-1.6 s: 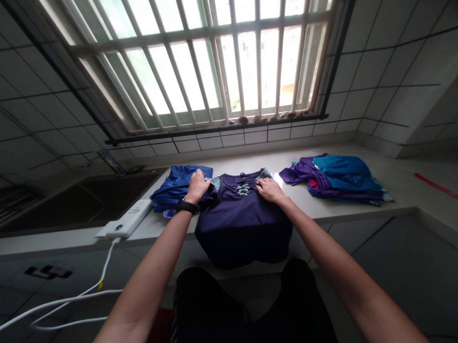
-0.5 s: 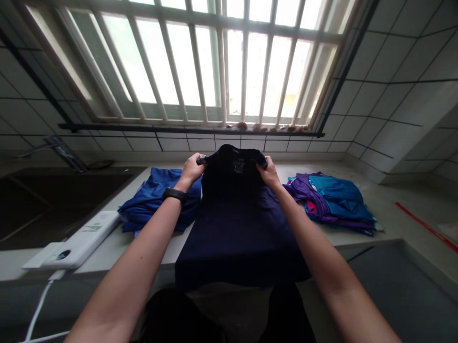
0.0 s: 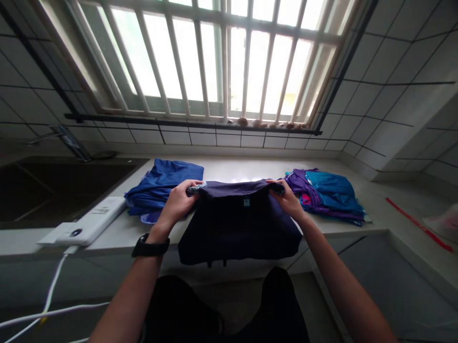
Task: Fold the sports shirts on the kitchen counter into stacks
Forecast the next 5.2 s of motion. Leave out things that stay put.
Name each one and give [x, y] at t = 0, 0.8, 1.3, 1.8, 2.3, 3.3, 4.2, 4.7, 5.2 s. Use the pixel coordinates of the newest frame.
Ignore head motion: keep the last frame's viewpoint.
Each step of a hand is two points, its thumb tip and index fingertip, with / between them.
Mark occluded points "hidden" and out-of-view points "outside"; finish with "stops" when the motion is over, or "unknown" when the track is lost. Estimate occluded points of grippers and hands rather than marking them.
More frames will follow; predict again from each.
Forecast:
navy sports shirt with patterned sleeves: [240, 219] [242, 224] [240, 215] [244, 220] [244, 222] [235, 213] [238, 215] [240, 217] [237, 207]
left hand: [205, 189]/[201, 190] [200, 239]/[203, 236] [209, 207]/[213, 208] [202, 236]/[200, 235] [195, 249]/[199, 236] [257, 260]/[255, 235] [205, 245]/[214, 232] [201, 238]/[211, 233] [218, 200]/[218, 189]
right hand: [270, 190]/[273, 188] [292, 249]/[281, 239] [274, 210]/[267, 202] [294, 233]/[287, 227] [298, 227]/[293, 225] [264, 180]/[258, 171] [268, 244]/[248, 234] [268, 244]/[254, 238] [265, 200]/[266, 189]

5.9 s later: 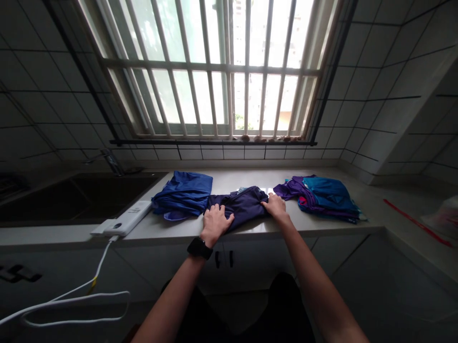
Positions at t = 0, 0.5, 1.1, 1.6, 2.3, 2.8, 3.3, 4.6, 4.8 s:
navy sports shirt with patterned sleeves: [240, 207] [233, 209] [176, 181] [183, 185] [183, 190] stops
turquoise sports shirt with white logos: [330, 194] [330, 194] [330, 194] [330, 194] [330, 194] [328, 190] [275, 170] [241, 209] [241, 211]
left hand: [232, 212]/[224, 209] [218, 217]/[215, 207] [177, 196]/[167, 193] [182, 187]/[184, 183] [210, 203]/[211, 205] [226, 211]/[227, 211] [226, 212]/[227, 212] [217, 210]/[219, 215] [223, 207]/[224, 204]
right hand: [262, 201]/[267, 197] [251, 197]/[251, 194] [196, 162]/[195, 149] [180, 196]/[182, 187] [246, 208]/[242, 198] [317, 185]/[316, 185] [283, 144]/[286, 151] [260, 196]/[256, 194] [258, 204]/[258, 206]

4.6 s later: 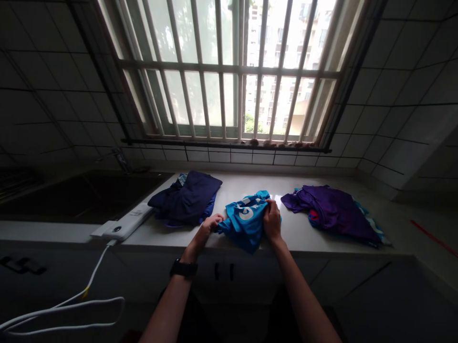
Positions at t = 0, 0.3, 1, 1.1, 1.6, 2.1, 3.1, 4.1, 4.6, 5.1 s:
turquoise sports shirt with white logos: [245, 220] [245, 223] [239, 257] [240, 259] [237, 249] [240, 262] [210, 261] [257, 243] [258, 259] [228, 244]
left hand: [220, 220]/[222, 225] [226, 217]/[228, 213] [228, 220]/[224, 231] [233, 225]/[228, 225] [221, 214]/[224, 216] [230, 220]/[233, 224] [210, 194]/[204, 200] [217, 211]/[206, 210] [236, 233]/[242, 205] [217, 166]/[221, 165]
right hand: [267, 207]/[263, 204] [264, 216]/[264, 219] [260, 215]/[258, 211] [258, 215]/[258, 211] [261, 208]/[263, 207] [254, 209]/[261, 222] [249, 209]/[252, 206] [287, 163]/[284, 171] [252, 183]/[252, 192] unknown

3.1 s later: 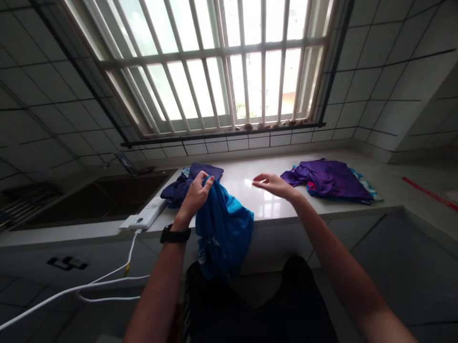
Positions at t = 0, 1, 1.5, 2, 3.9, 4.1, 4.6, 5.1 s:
turquoise sports shirt with white logos: [222, 229] [258, 212] [258, 217] [235, 214] [238, 201] [236, 194] [232, 188] [246, 216]
left hand: [213, 177]/[209, 184] [221, 192]/[212, 194] [240, 204]/[242, 183] [215, 151]/[217, 150] unknown
right hand: [250, 186]/[252, 184] [279, 139]/[277, 148] [247, 160]/[249, 168] unknown

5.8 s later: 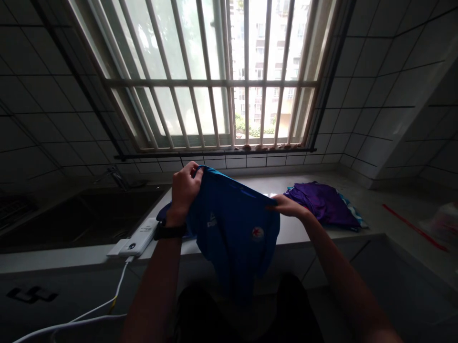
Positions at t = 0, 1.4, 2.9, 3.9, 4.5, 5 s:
turquoise sports shirt with white logos: [233, 229] [242, 236] [242, 237] [242, 238] stops
left hand: [204, 170]/[202, 175] [231, 214]/[229, 208] [233, 214]/[230, 209] [233, 214]/[230, 209] [233, 215]/[230, 210] [217, 225]/[215, 217]
right hand: [263, 213]/[268, 215] [259, 211]/[260, 204] stops

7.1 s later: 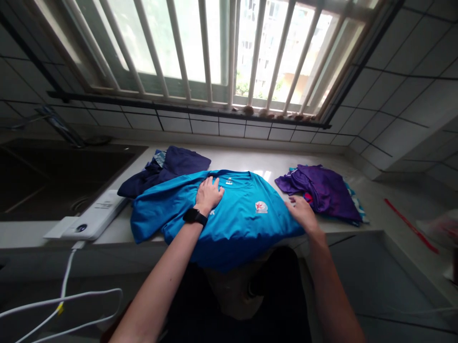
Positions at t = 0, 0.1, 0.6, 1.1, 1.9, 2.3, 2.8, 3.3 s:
left hand: [219, 187]/[217, 178] [219, 187]/[217, 178] [219, 187]/[217, 179] [219, 187]/[217, 179] [219, 186]/[218, 179] [218, 175]/[218, 177] [207, 172]/[211, 174] [200, 161]/[202, 160]
right hand: [283, 200]/[283, 197] [289, 212]/[291, 212] [306, 189]/[305, 184] [257, 201]/[251, 196] [318, 200]/[318, 194] [314, 189]/[314, 179] [268, 183]/[264, 183] [261, 177]/[257, 170]

